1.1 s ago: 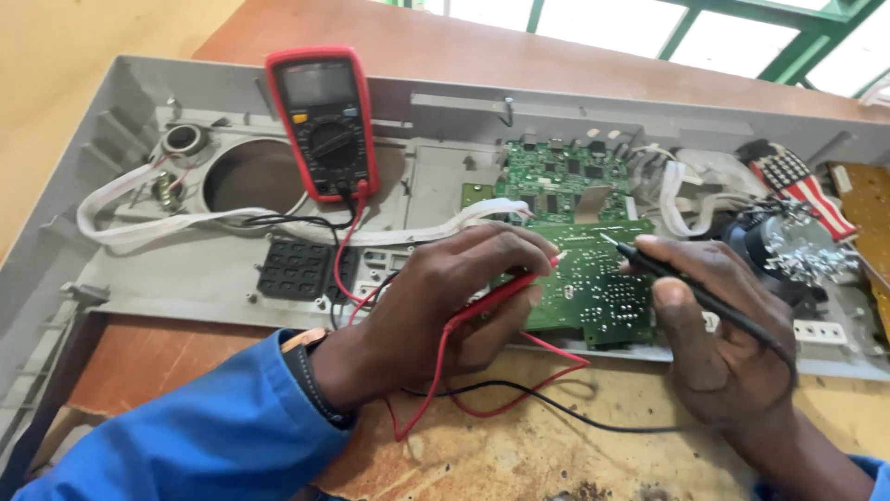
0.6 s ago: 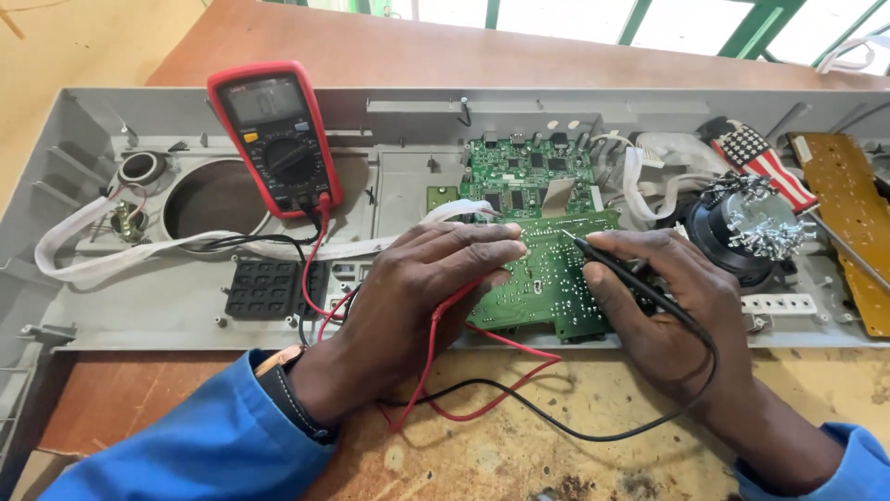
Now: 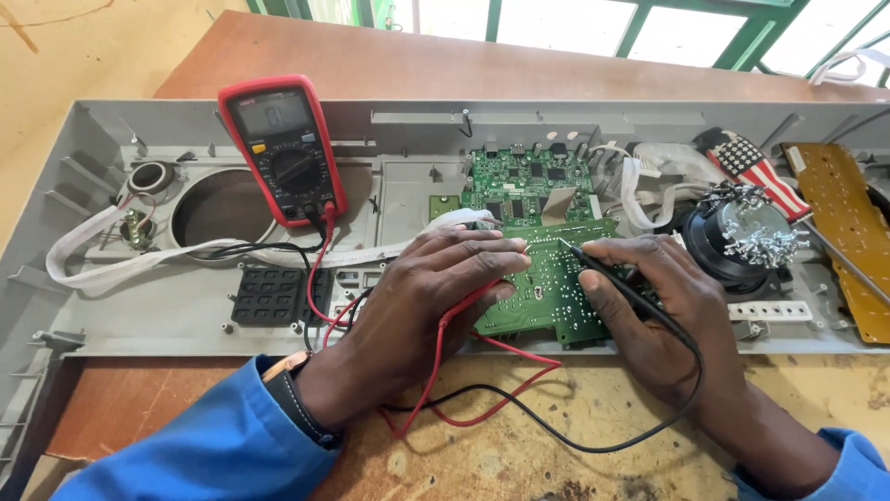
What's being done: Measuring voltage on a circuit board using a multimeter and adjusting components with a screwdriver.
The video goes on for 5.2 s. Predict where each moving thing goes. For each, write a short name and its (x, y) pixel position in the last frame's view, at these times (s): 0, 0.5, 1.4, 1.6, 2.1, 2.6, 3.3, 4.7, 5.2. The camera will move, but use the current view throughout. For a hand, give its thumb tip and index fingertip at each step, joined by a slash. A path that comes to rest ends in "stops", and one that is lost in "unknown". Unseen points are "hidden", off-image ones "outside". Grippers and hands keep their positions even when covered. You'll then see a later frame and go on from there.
red multimeter probe: (473, 296) (475, 302) (447, 276) (446, 278) (404, 277) (378, 197) hidden hidden hidden
black multimeter probe: (609, 276) (622, 262) (478, 300) (480, 305) (447, 312) (402, 198) hidden hidden hidden
green circuit board with solder points: (551, 283) (551, 283) (546, 284) (555, 289) (751, 201) outside (812, 177) stops
left hand: (510, 290)/(529, 267) (520, 298)/(527, 280) (472, 253)/(473, 266) (474, 255)/(474, 270) (425, 254)/(442, 286) (427, 193)/(397, 242) (376, 188)/(397, 157) (454, 214)/(453, 223) (456, 215)/(459, 227)
right hand: (589, 279)/(587, 251) (603, 276)/(602, 251) (563, 360)/(551, 222) (574, 326)/(573, 232) (749, 242)/(849, 229) (881, 193)/outside (792, 190)/(806, 203) (470, 246)/(476, 231) (466, 243)/(485, 232)

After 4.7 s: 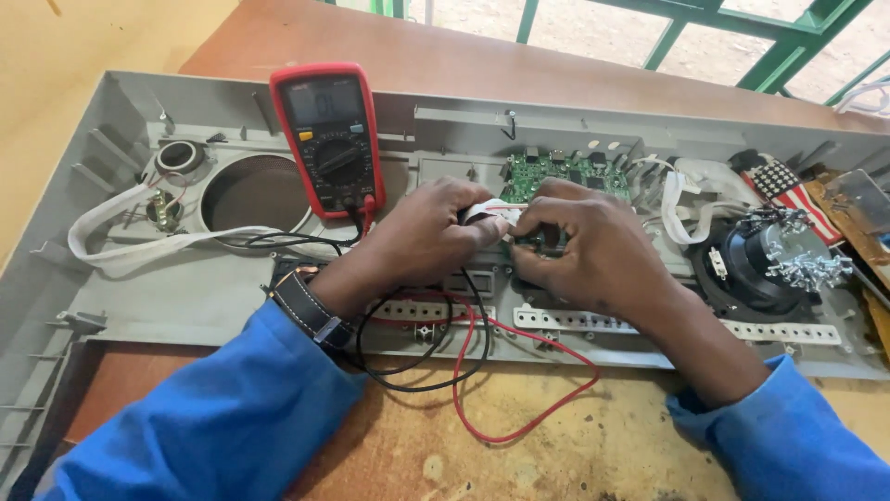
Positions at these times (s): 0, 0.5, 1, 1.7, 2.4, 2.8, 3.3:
long white ribbon cable: (195, 237) (191, 240) (183, 239) (182, 240) (161, 238) (144, 243) (140, 259)
left hand: (499, 219)/(494, 227) (501, 220)/(500, 231) (501, 216)/(498, 232) (486, 201)/(471, 229) (460, 210)/(439, 228) (464, 186)/(439, 195) (471, 173)/(451, 123)
right hand: (512, 252)/(518, 237) (507, 248)/(527, 238) (511, 249)/(530, 234) (516, 233)/(521, 227) stops

